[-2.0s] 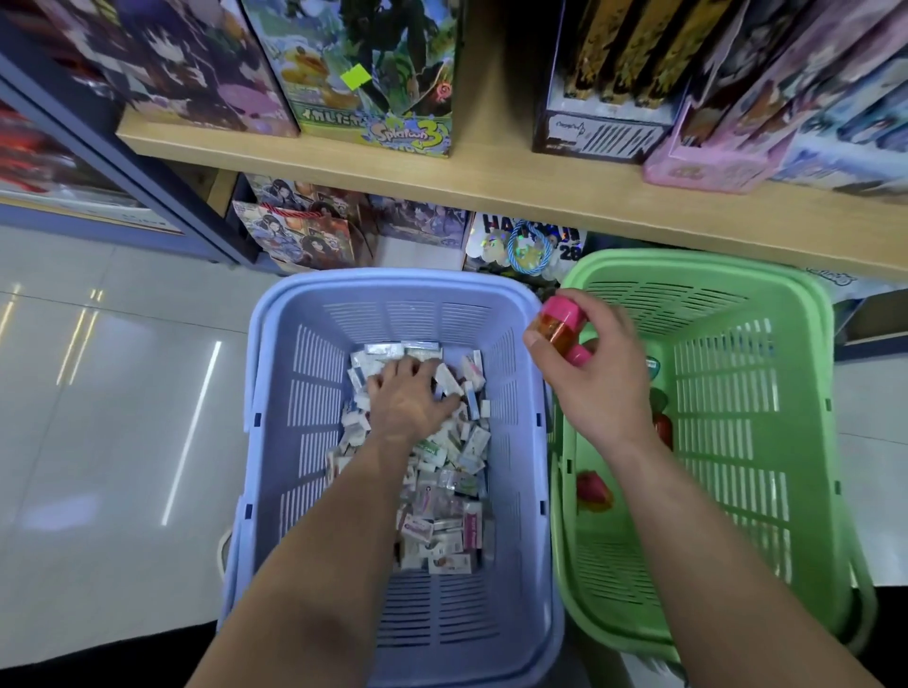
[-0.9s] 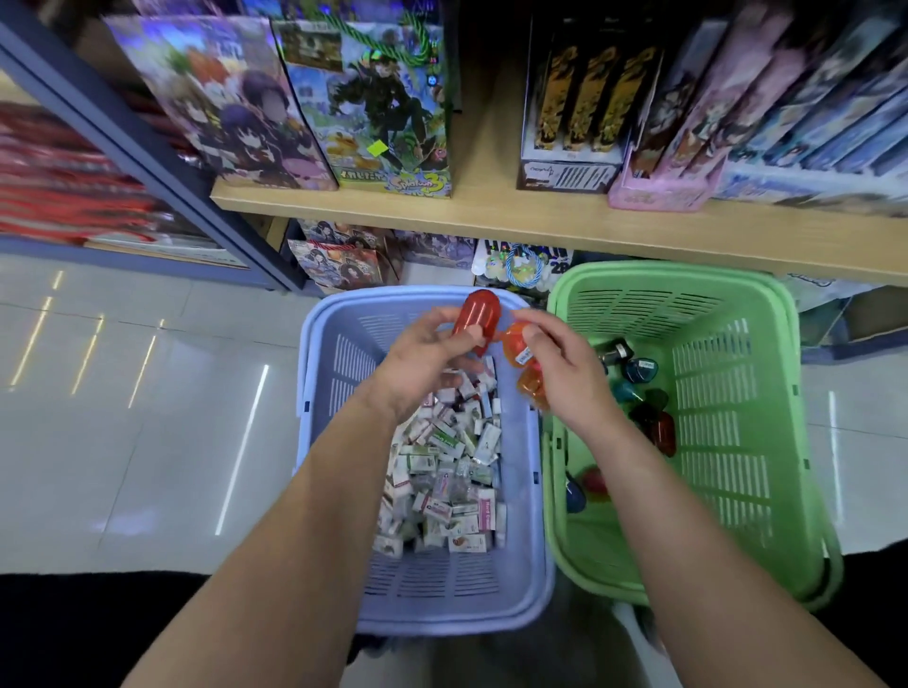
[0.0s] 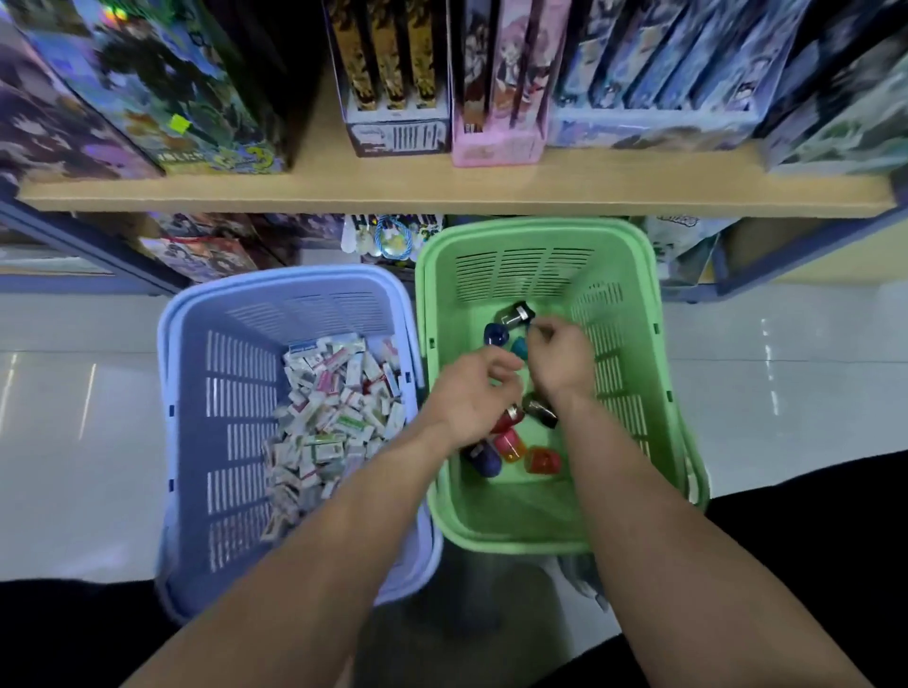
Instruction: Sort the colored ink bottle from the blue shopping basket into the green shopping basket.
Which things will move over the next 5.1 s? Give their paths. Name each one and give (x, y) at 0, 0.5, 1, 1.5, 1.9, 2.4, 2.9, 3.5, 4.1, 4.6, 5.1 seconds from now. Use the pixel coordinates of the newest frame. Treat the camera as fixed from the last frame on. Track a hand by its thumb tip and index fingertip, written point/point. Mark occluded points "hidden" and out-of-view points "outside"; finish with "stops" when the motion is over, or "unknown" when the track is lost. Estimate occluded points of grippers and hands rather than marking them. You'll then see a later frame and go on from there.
red ink bottle: hidden hidden (372, 374) (372, 372) (340, 349) (388, 333) (413, 338) (408, 337) (410, 334) (375, 318) (354, 316)
clear ink bottle with black cap: hidden hidden hidden hidden hidden hidden hidden hidden (390, 433) (332, 358) (324, 337)
left hand: (514, 380)/(522, 364) (359, 390)/(351, 367) (366, 369)/(350, 374) (388, 385)/(378, 374) (355, 352)/(349, 342) (339, 372)/(341, 359) (375, 425)/(375, 377) (409, 452)/(397, 403) (390, 451)/(396, 428) (326, 380)/(328, 369) (324, 405)/(309, 405)
right hand: (534, 332)/(528, 324) (383, 342)/(397, 291) (390, 341)/(393, 290) (389, 341)/(392, 290) (387, 340)/(390, 297) (394, 302)/(382, 311) (388, 336)/(404, 317) (385, 336)/(400, 325) (384, 333)/(402, 326) (353, 318)/(352, 313) (312, 338)/(324, 314)

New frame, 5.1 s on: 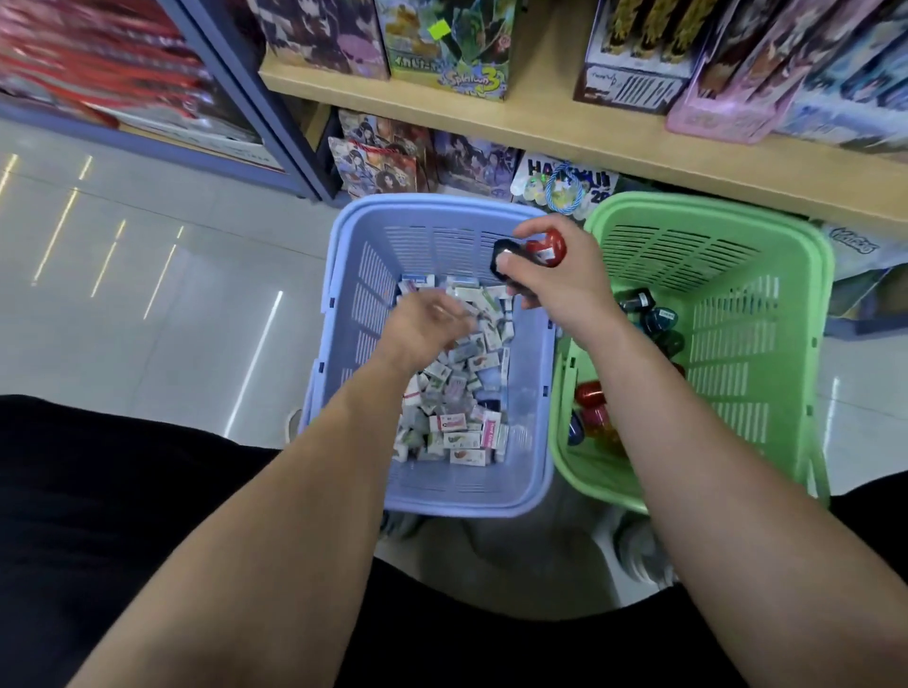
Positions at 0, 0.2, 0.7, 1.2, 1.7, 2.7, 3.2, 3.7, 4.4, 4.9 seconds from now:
blue shopping basket: (437, 355) (437, 355) (437, 355) (437, 355) (437, 355) (437, 355) (450, 331) (448, 316) stops
red ink bottle: (546, 248) (591, 305) (594, 303) (590, 304) (695, 325) hidden hidden hidden hidden hidden
clear ink bottle with black cap: (509, 262) (560, 307) (559, 309) (556, 309) (667, 324) hidden hidden hidden hidden hidden
dark blue ink bottle: hidden hidden (496, 398) (486, 386) (618, 295) (601, 309) hidden hidden hidden hidden
left hand: (470, 329)/(460, 324) (488, 404)/(495, 397) (488, 412)/(493, 384) (482, 375)/(493, 368) (639, 296)/(640, 283) (339, 300)/(306, 243) (337, 288)/(341, 237) (348, 267)/(345, 210) (344, 277)/(346, 211) (341, 280)/(346, 211)
right hand: (501, 259)/(515, 240) (548, 300)/(567, 289) (550, 301)/(570, 291) (548, 301)/(566, 289) (662, 323)/(673, 313) (397, 376)/(397, 358) (416, 381)/(392, 349) (393, 415)/(372, 372) (417, 406)/(419, 363) (408, 421)/(414, 390)

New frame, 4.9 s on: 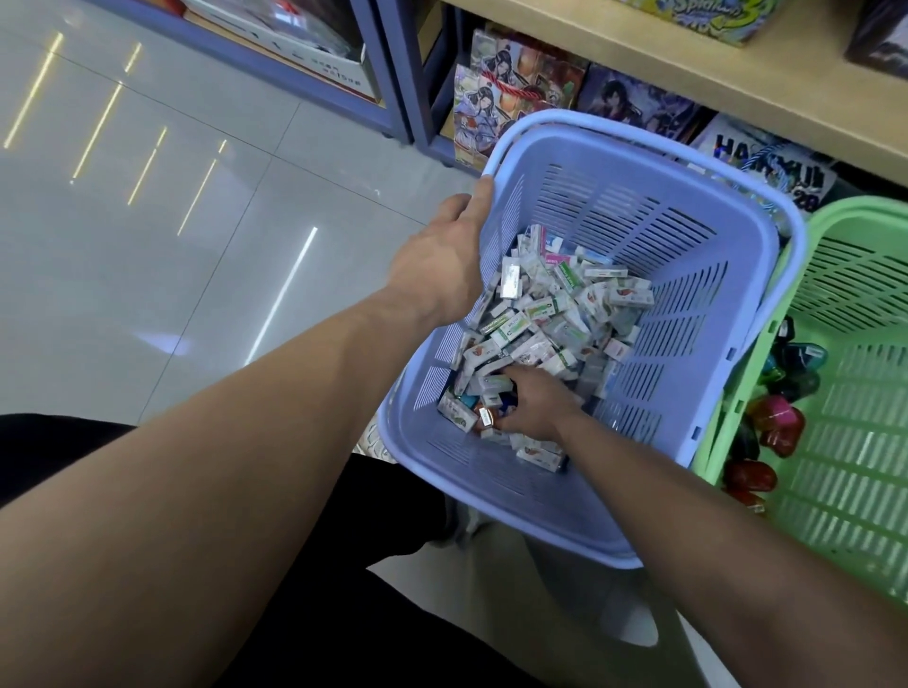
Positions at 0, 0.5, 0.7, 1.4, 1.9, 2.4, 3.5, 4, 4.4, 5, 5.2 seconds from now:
green ink bottle: hidden hidden hidden (486, 356) (486, 356) (486, 356) (554, 296) (528, 320) (539, 307) (516, 353) (527, 329)
left hand: (457, 260)/(479, 170) (464, 252)/(479, 165) (464, 273)/(463, 182) (458, 282)/(454, 238) (462, 283)/(457, 246) (468, 282)/(463, 218) (507, 382)/(476, 337) (494, 374)/(487, 353) (506, 384)/(474, 335) (507, 377)/(482, 347) (503, 377)/(473, 341)
right hand: (488, 427)/(494, 389) (507, 372)/(510, 357) (493, 362)/(484, 339) (490, 412)/(472, 405) (453, 398)/(457, 377) (454, 399)/(451, 370) (545, 305)/(552, 274) (523, 332)/(522, 295) (533, 321)/(537, 291) (520, 366)/(504, 327) (533, 344)/(527, 305)

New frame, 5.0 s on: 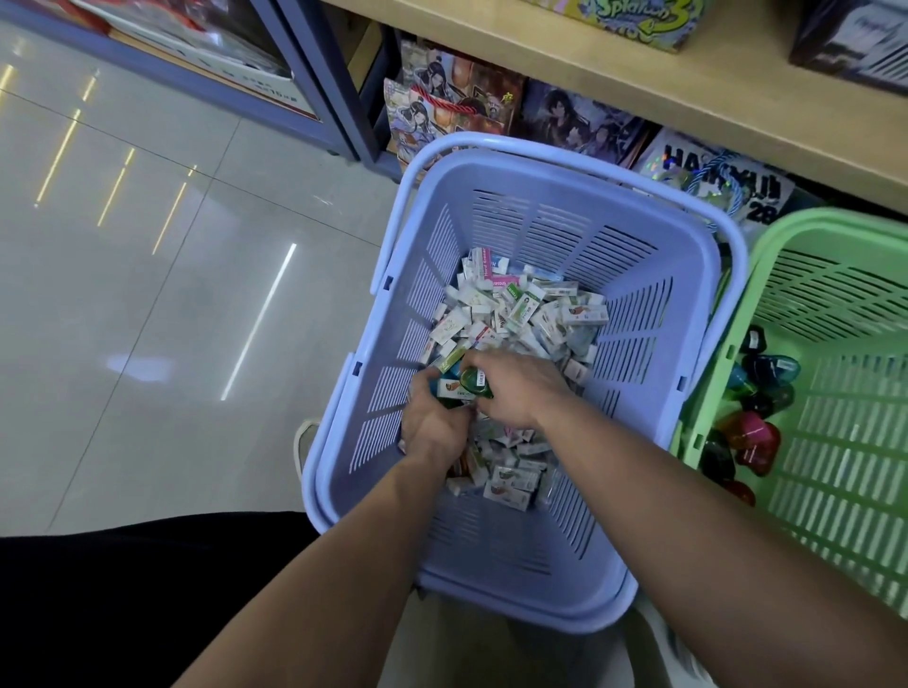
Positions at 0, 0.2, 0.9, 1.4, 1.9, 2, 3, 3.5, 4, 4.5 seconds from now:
blue shopping basket: (518, 383) (518, 383) (518, 383) (518, 383) (518, 383) (518, 383) (518, 383) (518, 383) (518, 383) (536, 362)
green ink bottle: (475, 380) (486, 354) (505, 336) (505, 331) (518, 317) (526, 305) (837, 342) (778, 395) hidden hidden
teal ink bottle: (441, 389) (442, 388) (472, 377) (483, 383) (483, 379) (485, 379) (842, 348) (789, 397) hidden hidden
left hand: (466, 407)/(439, 375) (462, 406)/(430, 369) (495, 395)/(467, 370) (513, 400)/(474, 377) (511, 401)/(482, 354) (504, 404)/(484, 355) (838, 364)/(815, 314) (797, 425)/(771, 363) (429, 356)/(420, 300) (377, 352)/(367, 280)
right hand: (478, 396)/(459, 354) (490, 371)/(483, 329) (504, 350)/(507, 311) (502, 345)/(509, 306) (497, 327)/(513, 301) (505, 315)/(520, 291) (876, 317)/(863, 299) (807, 386)/(785, 379) (564, 341)/(555, 330) (434, 461)/(430, 445)

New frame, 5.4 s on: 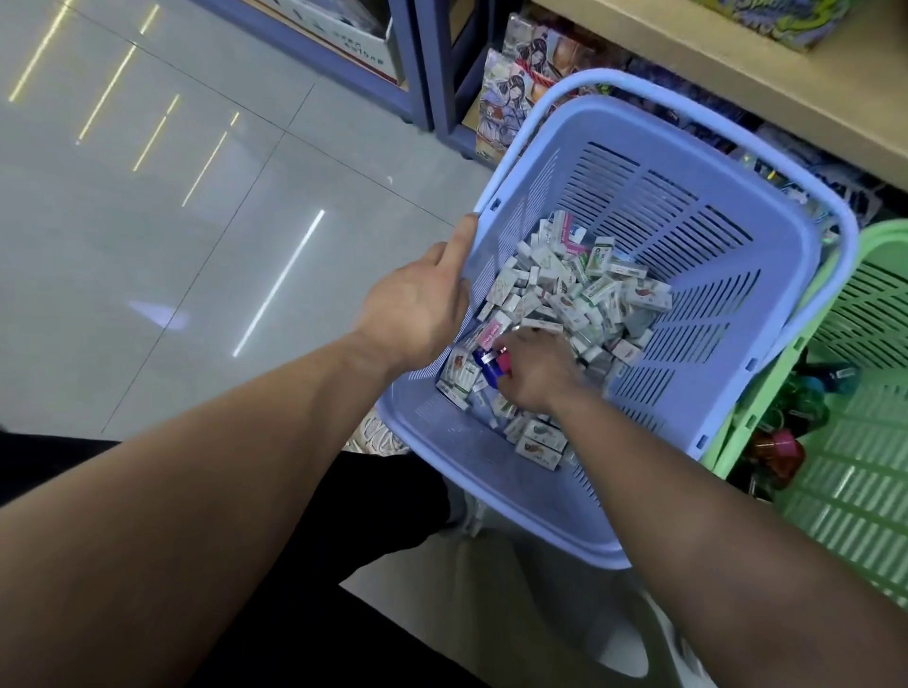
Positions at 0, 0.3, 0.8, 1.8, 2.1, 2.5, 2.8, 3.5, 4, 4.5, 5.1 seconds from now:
orange ink bottle with pink cap: (504, 363) (487, 372) (494, 365) (725, 294) (791, 281) (693, 269) (670, 264) (655, 271) stops
blue ink bottle: (487, 366) (476, 360) (482, 366) (665, 281) (739, 271) (649, 262) (634, 260) (622, 271) stops
clear ink bottle with blue cap: hidden hidden hidden hidden hidden hidden hidden (552, 404) (552, 404) (558, 396) (574, 401)
left hand: (464, 276)/(465, 210) (465, 274)/(465, 210) (468, 275)/(467, 207) (630, 282)/(640, 280) (545, 350)/(539, 333) (544, 396)/(553, 347) (518, 387)/(514, 380) (496, 369)/(536, 349) (486, 418)/(541, 405) (537, 411)/(547, 392) (554, 414)/(557, 386)
right hand: (497, 377)/(498, 347) (478, 389)/(483, 348) (491, 389)/(483, 357) (661, 286)/(676, 256) (721, 273)/(749, 243) (637, 276)/(654, 244) (623, 269)/(639, 239) (609, 283)/(625, 256) stops

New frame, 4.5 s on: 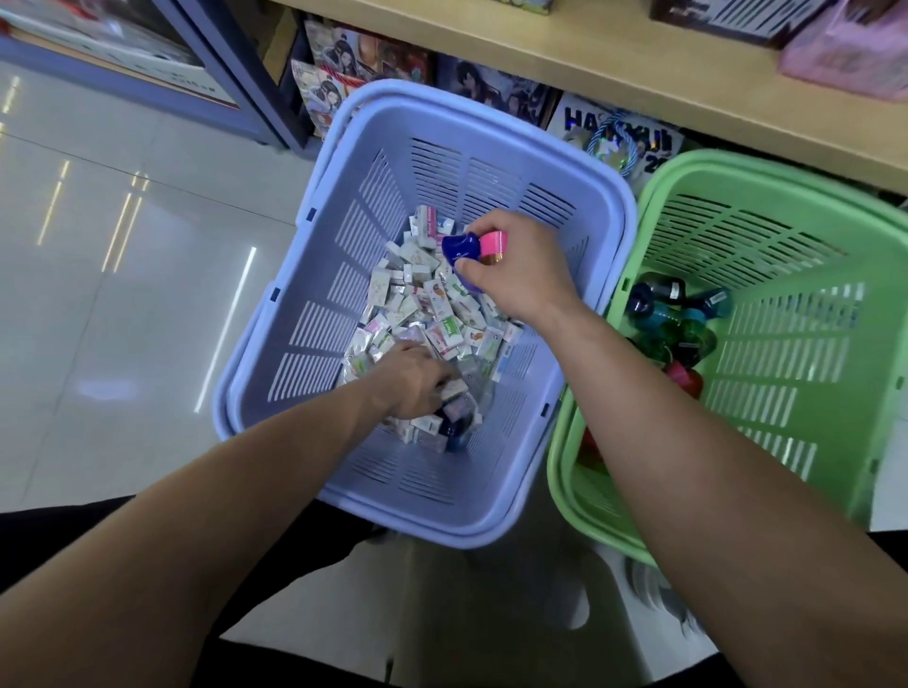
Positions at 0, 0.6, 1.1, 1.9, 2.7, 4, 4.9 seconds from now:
orange ink bottle with pink cap: (491, 245) (494, 249) (614, 198) (722, 371) (656, 370) stops
blue ink bottle: (461, 252) (463, 254) (560, 198) (719, 333) (683, 352) stops
clear ink bottle with blue cap: (457, 380) (471, 382) (505, 289) (695, 353) hidden hidden hidden
left hand: (444, 400)/(453, 379) (459, 398)/(460, 370) (499, 294)/(493, 287) (693, 361)/(688, 311) (441, 440)/(454, 404) (488, 335)/(492, 303) (476, 331)/(517, 280)
right hand: (454, 263)/(464, 237) (457, 266)/(465, 239) (553, 204)/(574, 170) (738, 340)/(746, 310) (508, 316)/(516, 314) (546, 303)/(557, 266) (547, 301)/(549, 295)

